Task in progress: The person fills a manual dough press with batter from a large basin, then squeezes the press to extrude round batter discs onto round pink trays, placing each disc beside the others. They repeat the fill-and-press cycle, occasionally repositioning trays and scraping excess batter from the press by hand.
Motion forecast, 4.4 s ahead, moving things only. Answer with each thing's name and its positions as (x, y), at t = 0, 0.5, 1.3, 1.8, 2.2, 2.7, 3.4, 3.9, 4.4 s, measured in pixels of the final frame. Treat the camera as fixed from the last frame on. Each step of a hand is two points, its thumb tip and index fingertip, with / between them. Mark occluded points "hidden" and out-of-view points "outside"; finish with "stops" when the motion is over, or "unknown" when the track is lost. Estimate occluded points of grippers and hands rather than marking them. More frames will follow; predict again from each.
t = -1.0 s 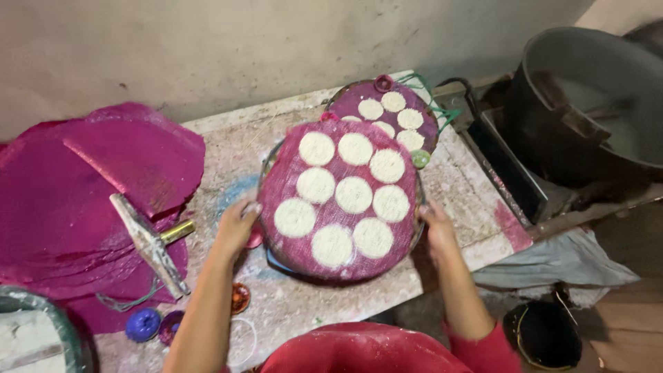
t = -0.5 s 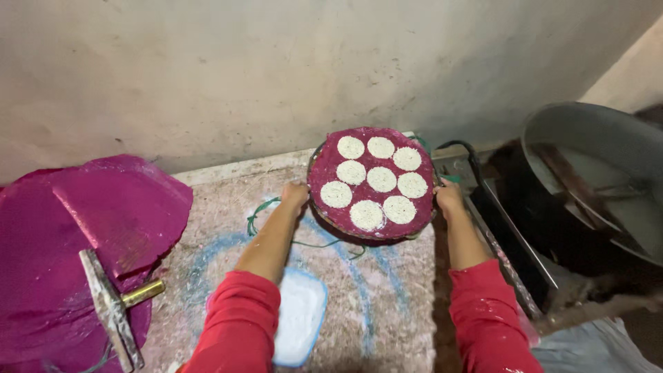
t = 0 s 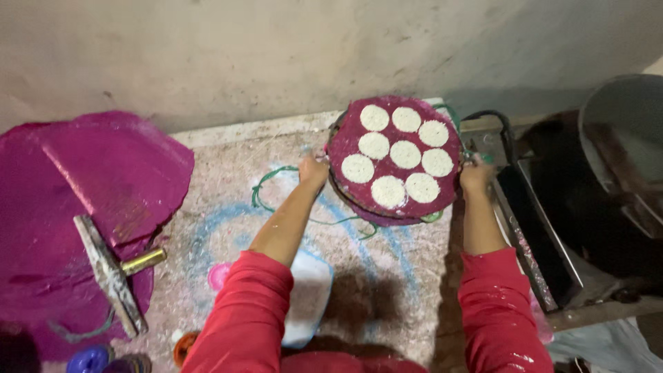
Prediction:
small pink plastic cap: (220, 277) (220, 277) (262, 239) (287, 216) (357, 196) stops
small orange plastic cap: (187, 349) (187, 349) (194, 297) (293, 218) (366, 187) (344, 112) (343, 113) (394, 104) (452, 146)
small dark blue plastic cap: outside outside outside (191, 280) (270, 194) (338, 120) stops
left hand: (332, 149)/(327, 143) (141, 305)/(135, 288) outside outside/(113, 363) (239, 335)/(227, 313) (252, 301)/(242, 279) (267, 285)/(263, 265) (265, 288)/(263, 268) (261, 299)/(257, 279)
right hand: (465, 147)/(473, 131) (300, 246)/(295, 234) (186, 322)/(168, 293) (268, 239)/(274, 213) (351, 208)/(357, 176) (335, 121)/(338, 97) (335, 123)/(341, 97) (377, 105)/(391, 82) (433, 145)/(475, 128)

